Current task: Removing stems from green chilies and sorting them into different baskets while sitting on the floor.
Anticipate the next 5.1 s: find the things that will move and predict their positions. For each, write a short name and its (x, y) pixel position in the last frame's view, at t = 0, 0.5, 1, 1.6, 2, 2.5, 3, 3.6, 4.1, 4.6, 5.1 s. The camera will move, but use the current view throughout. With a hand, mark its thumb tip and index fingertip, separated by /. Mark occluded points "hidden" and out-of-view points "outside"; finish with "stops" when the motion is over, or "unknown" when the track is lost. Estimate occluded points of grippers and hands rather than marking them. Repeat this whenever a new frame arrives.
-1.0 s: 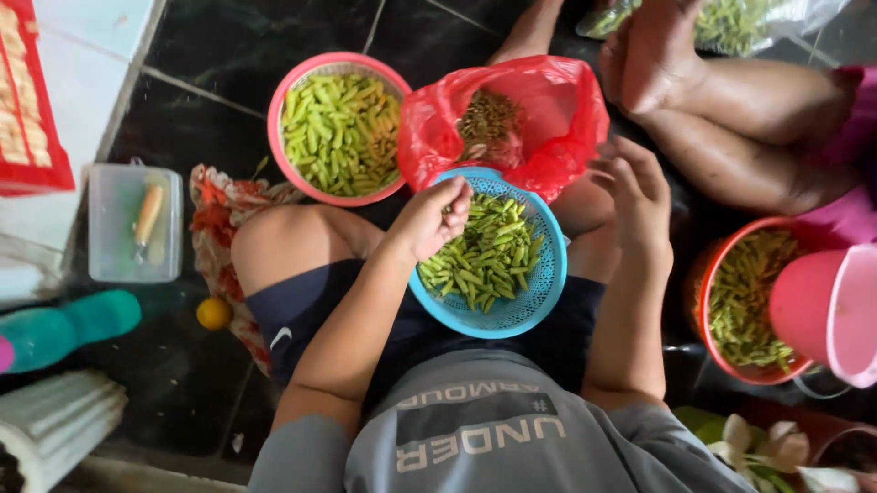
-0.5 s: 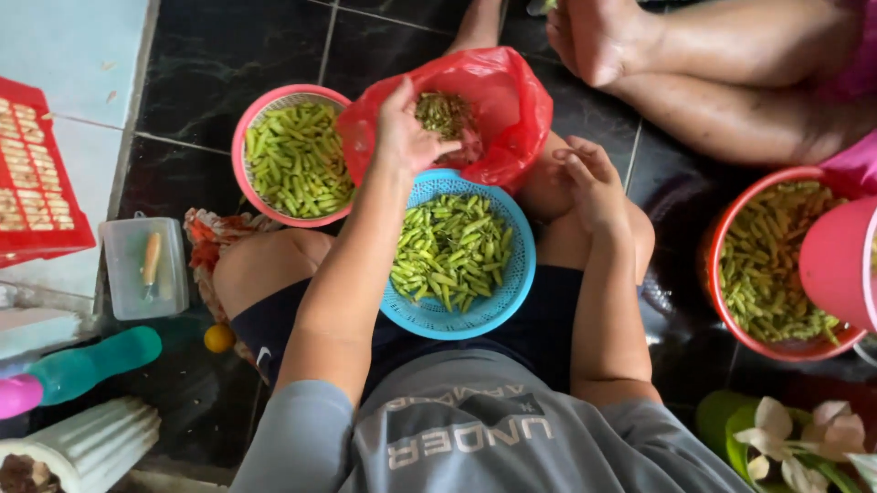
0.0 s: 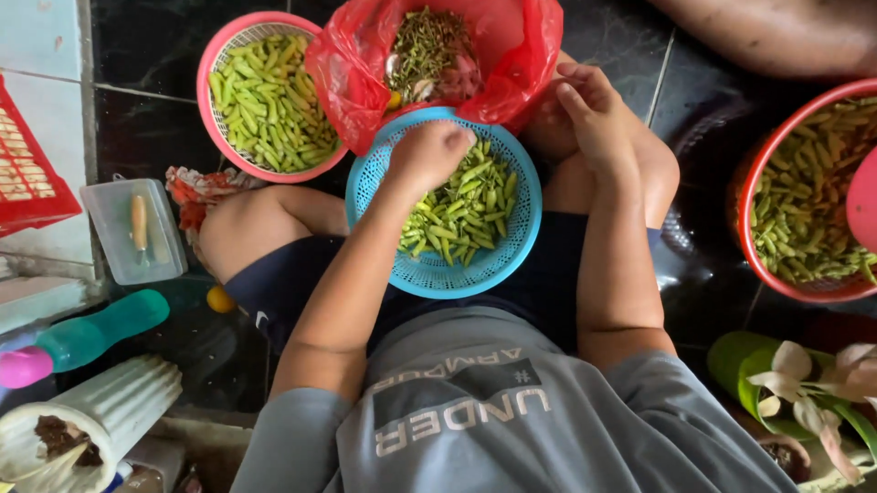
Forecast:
small bunch of green chilies: hidden hidden (403, 191) (392, 164) (417, 165) (414, 172) (415, 174) (407, 180) (409, 177) stops
left hand: (471, 137)/(461, 144) (446, 195)/(458, 156) (401, 201)/(399, 179) (404, 175)/(398, 173) (419, 181)/(409, 186) (405, 174)/(408, 180) (404, 179)/(406, 190) (393, 171)/(399, 172) (398, 171)/(398, 162) (407, 177)/(408, 169) (385, 152)/(389, 147)
right hand: (564, 87)/(560, 71) (552, 92)/(549, 76) (534, 114)/(533, 90) (431, 173)/(415, 156) (420, 174)/(413, 163) (426, 166)/(416, 159) (426, 165)/(413, 159) (416, 172)/(410, 163) (414, 164)/(417, 159) (421, 160)/(418, 162) (413, 150)/(403, 155)

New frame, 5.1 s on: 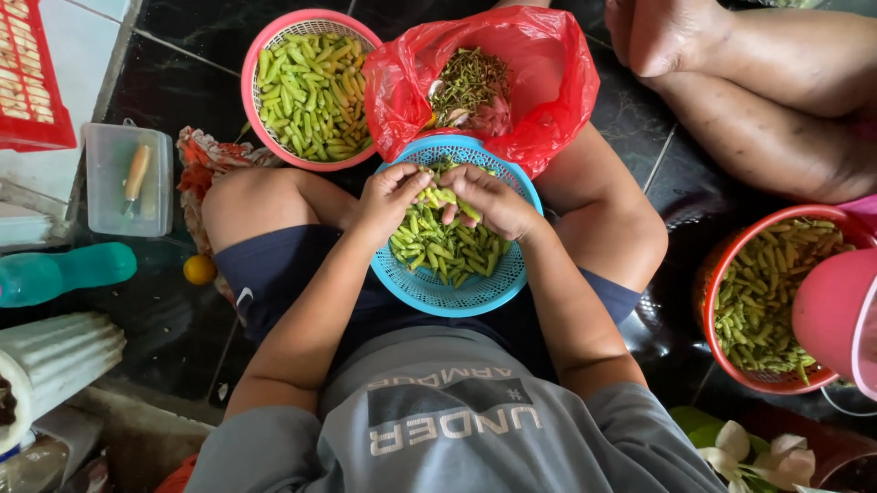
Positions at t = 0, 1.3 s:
right hand: (456, 179)/(443, 182) (437, 204)/(444, 180)

